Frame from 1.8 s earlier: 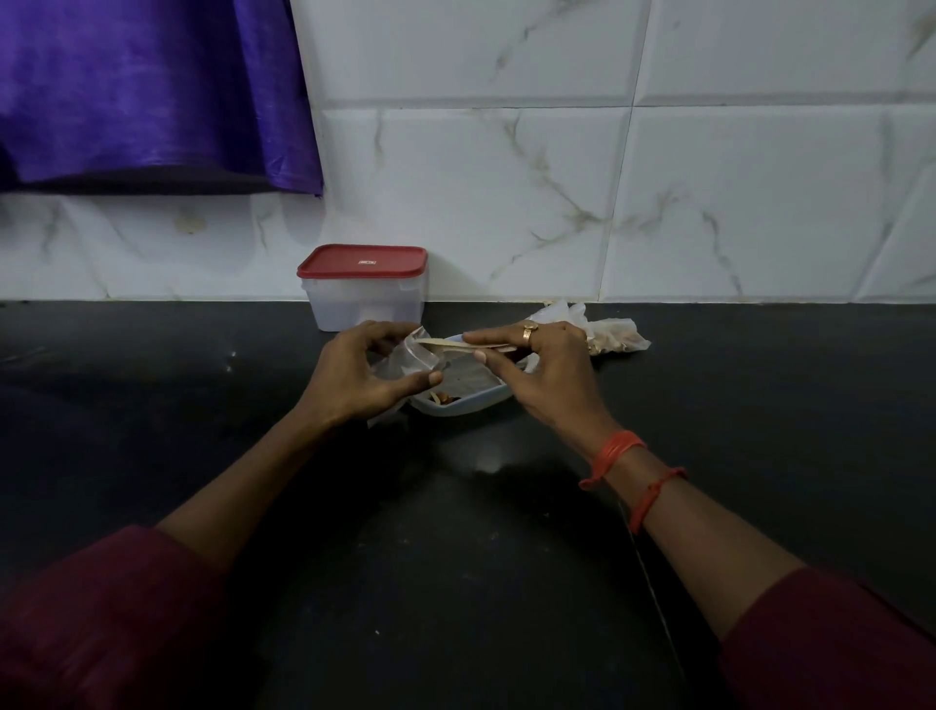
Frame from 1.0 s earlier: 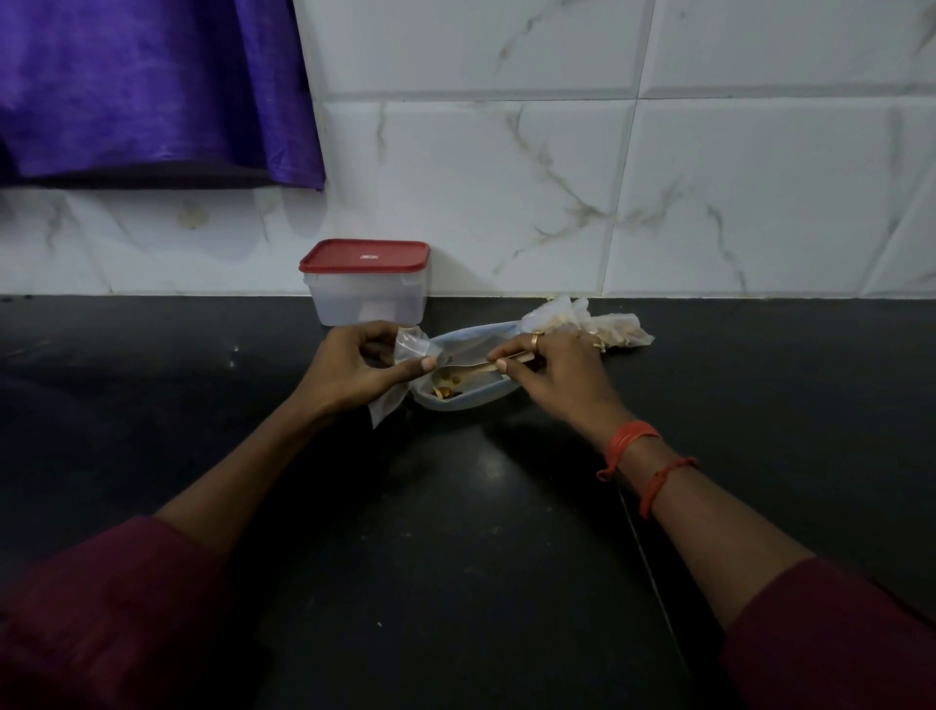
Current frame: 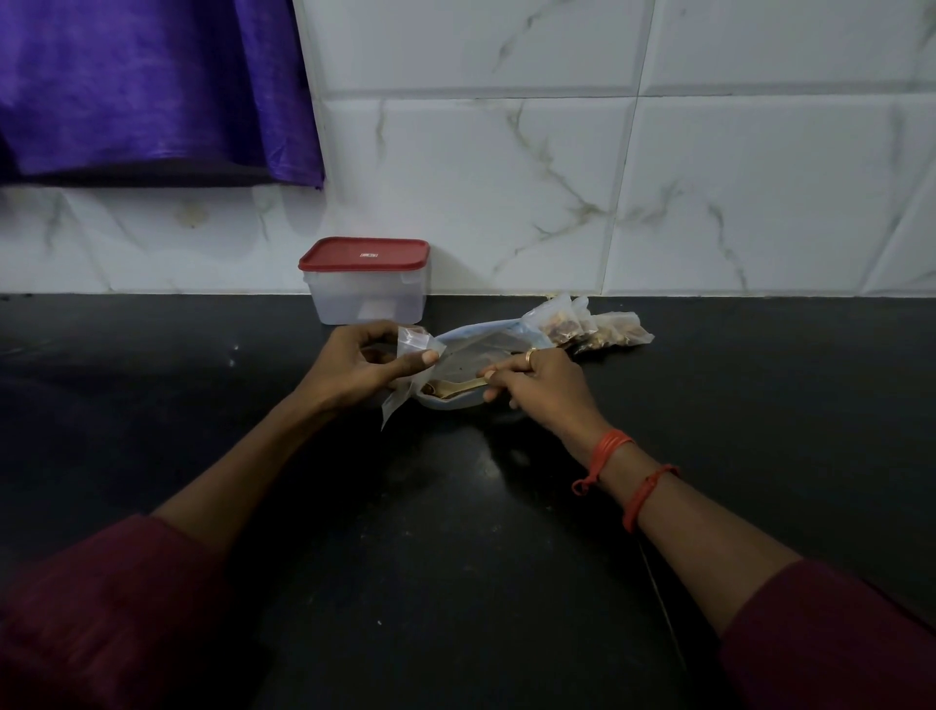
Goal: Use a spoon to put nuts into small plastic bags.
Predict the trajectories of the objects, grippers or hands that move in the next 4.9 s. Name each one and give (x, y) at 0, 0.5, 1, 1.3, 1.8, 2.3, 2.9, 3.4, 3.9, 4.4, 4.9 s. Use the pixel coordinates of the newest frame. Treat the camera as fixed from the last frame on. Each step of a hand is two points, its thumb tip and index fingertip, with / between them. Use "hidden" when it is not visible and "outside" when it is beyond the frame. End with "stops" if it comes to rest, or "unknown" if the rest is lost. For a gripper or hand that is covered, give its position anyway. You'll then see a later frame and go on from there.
small wooden spoon: (471, 384) (493, 369) (479, 345) (465, 348) (470, 324) (492, 353) (464, 368) (453, 379) (465, 361) (470, 360) (483, 360)
small clear plastic bag: (405, 369) (406, 370) (410, 374) (405, 370) (407, 366) (399, 368) (388, 376) stops
left hand: (430, 353)/(427, 332) (431, 365)/(423, 328) (442, 382)/(428, 328) (437, 374)/(422, 324) (431, 359)/(423, 312) (421, 354)/(414, 320) (417, 371)/(417, 333) (412, 369)/(423, 326) (412, 366)/(422, 326) (415, 370)/(424, 328) (416, 386)/(428, 327)
right hand: (489, 370)/(480, 374) (527, 355)/(514, 358) (515, 330)/(502, 334) (471, 351)/(457, 331) (508, 330)/(495, 310) (509, 341)/(496, 336) (482, 362)/(465, 351) (468, 374)/(445, 360) (487, 357)/(463, 350) (493, 356)/(467, 349) (508, 342)/(490, 346)

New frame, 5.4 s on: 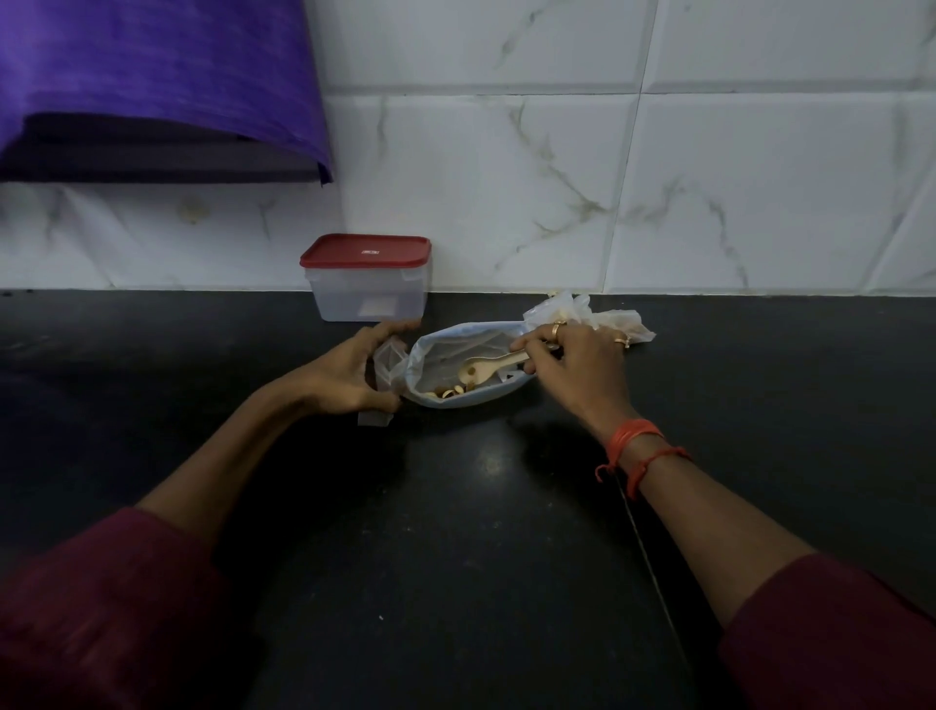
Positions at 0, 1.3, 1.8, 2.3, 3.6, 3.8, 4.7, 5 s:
small wooden spoon: (500, 363) (501, 365) (478, 341) (471, 340) (497, 317) (497, 355) (471, 368) (481, 367)
small clear plastic bag: (386, 378) (399, 384) (404, 373) (405, 375) (402, 363) (401, 374) stops
left hand: (403, 408)/(421, 325) (429, 373)/(428, 346) (437, 383)/(420, 311) (440, 383)/(423, 308) (417, 362)/(412, 312) (421, 369)/(418, 325) stops
right hand: (523, 331)/(508, 341) (543, 332)/(525, 362) (533, 323)/(505, 328) (519, 319)/(493, 325) (537, 299)/(523, 298) (520, 325)/(510, 331) (489, 367)/(463, 354) (506, 356)/(475, 352)

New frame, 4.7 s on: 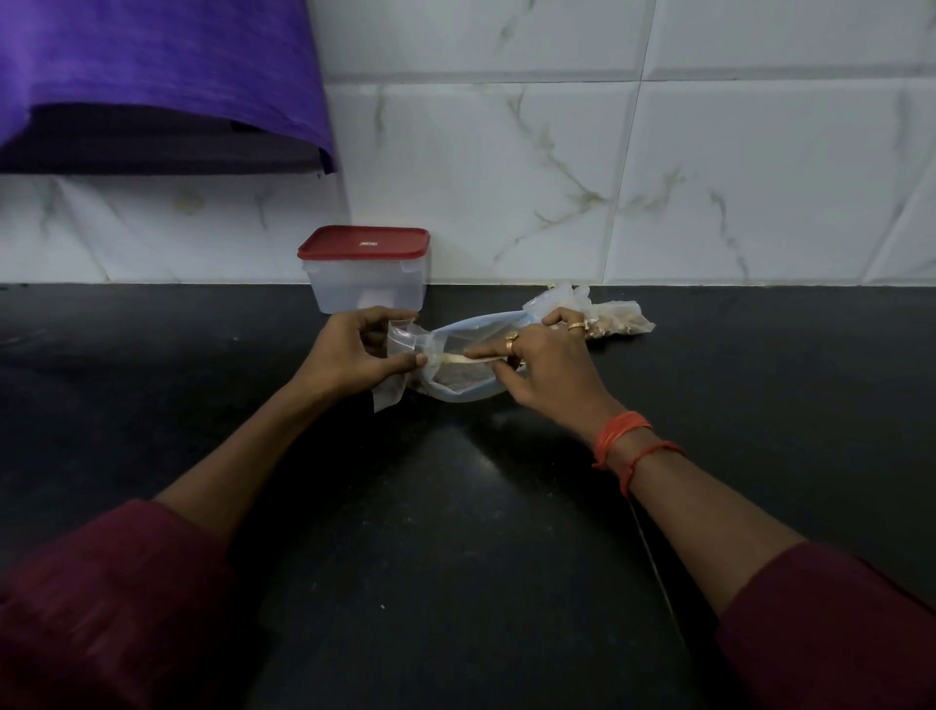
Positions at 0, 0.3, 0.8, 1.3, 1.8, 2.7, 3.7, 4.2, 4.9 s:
small wooden spoon: (471, 359) (481, 358) (487, 354) (494, 355) (506, 366) (509, 380) (512, 363) (499, 370) (515, 351)
small clear plastic bag: (399, 362) (401, 363) (409, 375) (418, 371) (418, 371) (418, 371) (422, 362) (436, 378) (433, 380)
large clear bag with blue rim: (480, 356) (486, 358) (492, 361) (498, 365) (500, 367) (502, 372) (508, 358) stops
left hand: (419, 357)/(416, 312) (422, 355)/(416, 310) (427, 392)/(432, 331) (426, 397)/(436, 341) (429, 395)/(437, 343) (431, 393)/(436, 343) (441, 362)/(442, 312) (453, 384)/(461, 335) (450, 384)/(454, 328)
right hand: (489, 358)/(463, 345) (506, 347)/(474, 343) (512, 339)/(487, 343) (513, 335)/(488, 344) (537, 322)/(515, 345) (534, 339)/(516, 368) (552, 325)/(529, 348) (531, 338)/(508, 358) (560, 313)/(541, 334)

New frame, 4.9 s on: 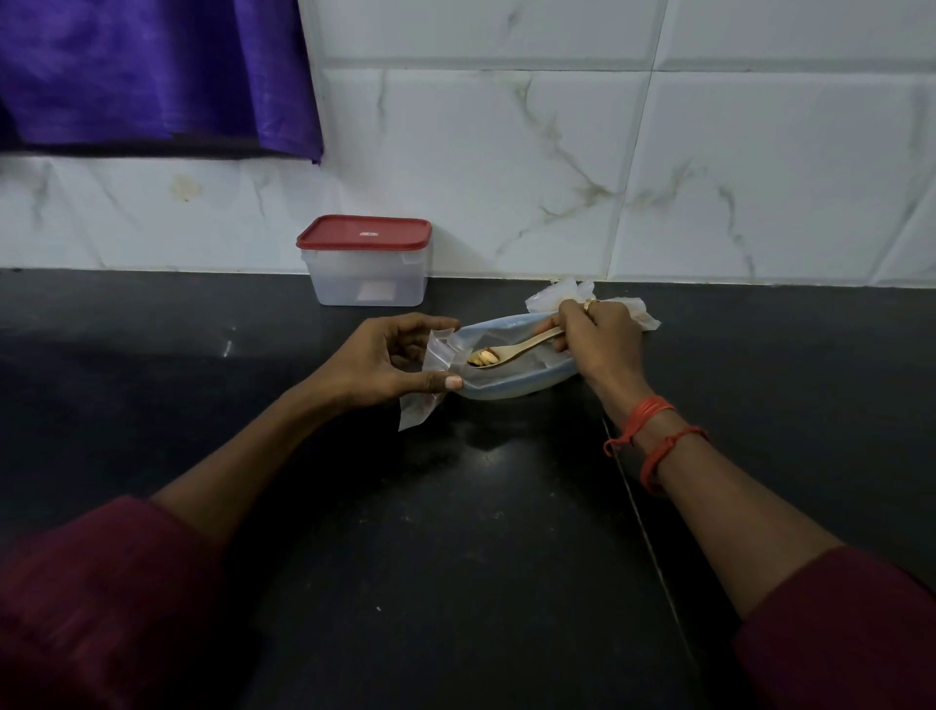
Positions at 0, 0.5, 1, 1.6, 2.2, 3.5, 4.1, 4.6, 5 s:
small wooden spoon: (518, 347) (500, 327) (466, 318) (544, 302) (578, 318) (572, 330) (577, 330) (594, 317) (589, 323)
small clear plastic bag: (433, 375) (434, 376) (423, 366) (437, 371) (442, 384) (407, 377) (409, 392) (416, 399) (416, 399)
left hand: (451, 380)/(456, 322) (459, 386)/(460, 324) (449, 372)/(446, 314) (460, 376)/(461, 318) (469, 391)/(473, 333) (407, 410)/(433, 356) (401, 415)/(447, 381) (447, 343)/(457, 317) (546, 298)/(558, 284)
right hand: (565, 309)/(545, 329) (553, 289)/(521, 299) (519, 308)/(490, 295) (575, 278)/(561, 267) (592, 299)/(581, 302) (598, 287)/(591, 298) (598, 290)/(591, 297) (627, 267)/(618, 285) (615, 277)/(605, 286)

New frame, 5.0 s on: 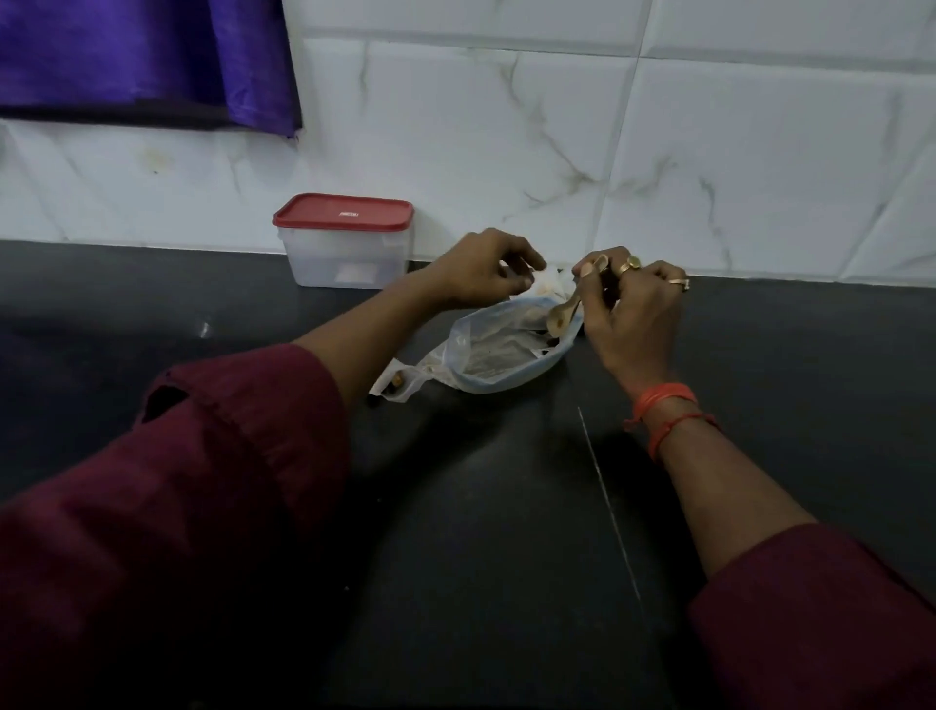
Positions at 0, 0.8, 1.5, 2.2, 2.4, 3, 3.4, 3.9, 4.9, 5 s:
small wooden spoon: (567, 309) (541, 278) (521, 309) (522, 291) (519, 294) (518, 295) (518, 285) (512, 297) (523, 301) (514, 313)
left hand: (526, 283)/(539, 270) (491, 263)/(495, 264) (459, 275)/(455, 273) (473, 263)/(469, 259) (472, 259)/(470, 254) (468, 254)/(464, 246) stops
right hand: (594, 263)/(584, 273) (562, 255)/(560, 259) (520, 305)/(509, 297) (536, 284)/(528, 281) (527, 290)/(512, 287) (523, 293)/(507, 287) (531, 284)/(518, 277) (526, 287)/(511, 288) (536, 283)/(526, 295) (529, 289)/(523, 304)

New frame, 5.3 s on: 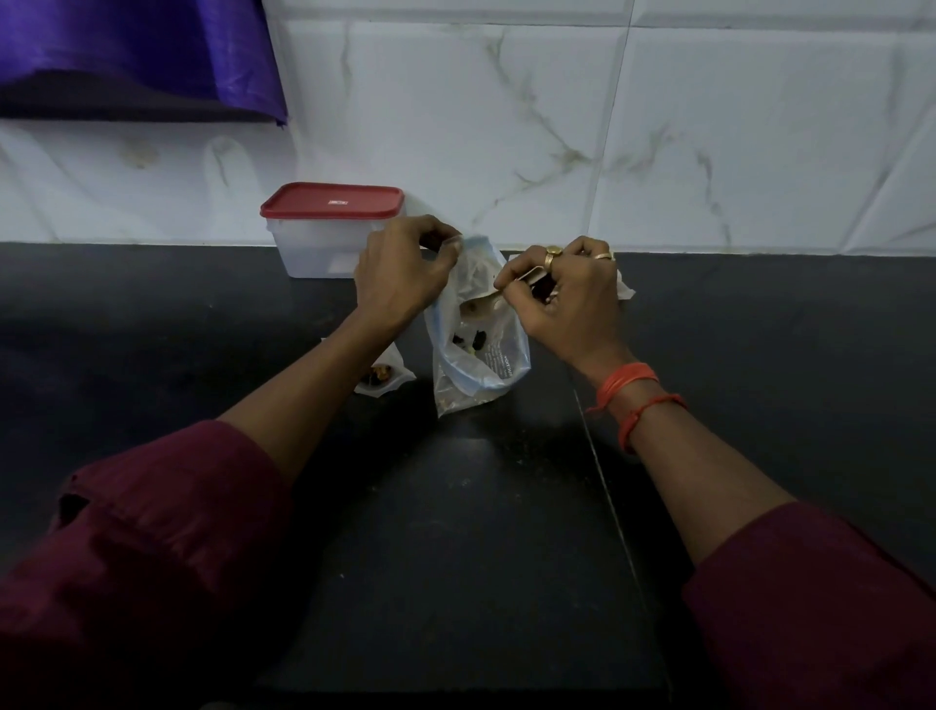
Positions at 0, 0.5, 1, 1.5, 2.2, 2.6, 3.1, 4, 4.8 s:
small wooden spoon: (500, 293) (495, 317) (491, 319) (502, 322) (532, 319) (510, 332) (506, 349) (507, 331) (484, 354)
large clear bag with blue rim: (478, 328) (477, 348) (472, 349) (489, 324) (491, 329) stops
left hand: (458, 239)/(456, 231) (491, 270)/(493, 249) (453, 315)/(439, 315) (480, 286)/(476, 277) (491, 289)/(484, 283) (489, 289)/(486, 285) (489, 289)/(488, 281) (494, 286)/(500, 270) (493, 292)/(498, 273)
right hand: (510, 275)/(503, 283) (496, 293)/(488, 305) (507, 296)/(482, 309) (517, 291)/(495, 306) (549, 297)/(544, 303) (533, 309)/(518, 319) (533, 324)/(515, 331) (536, 318)/(521, 314) (520, 339)/(506, 346)

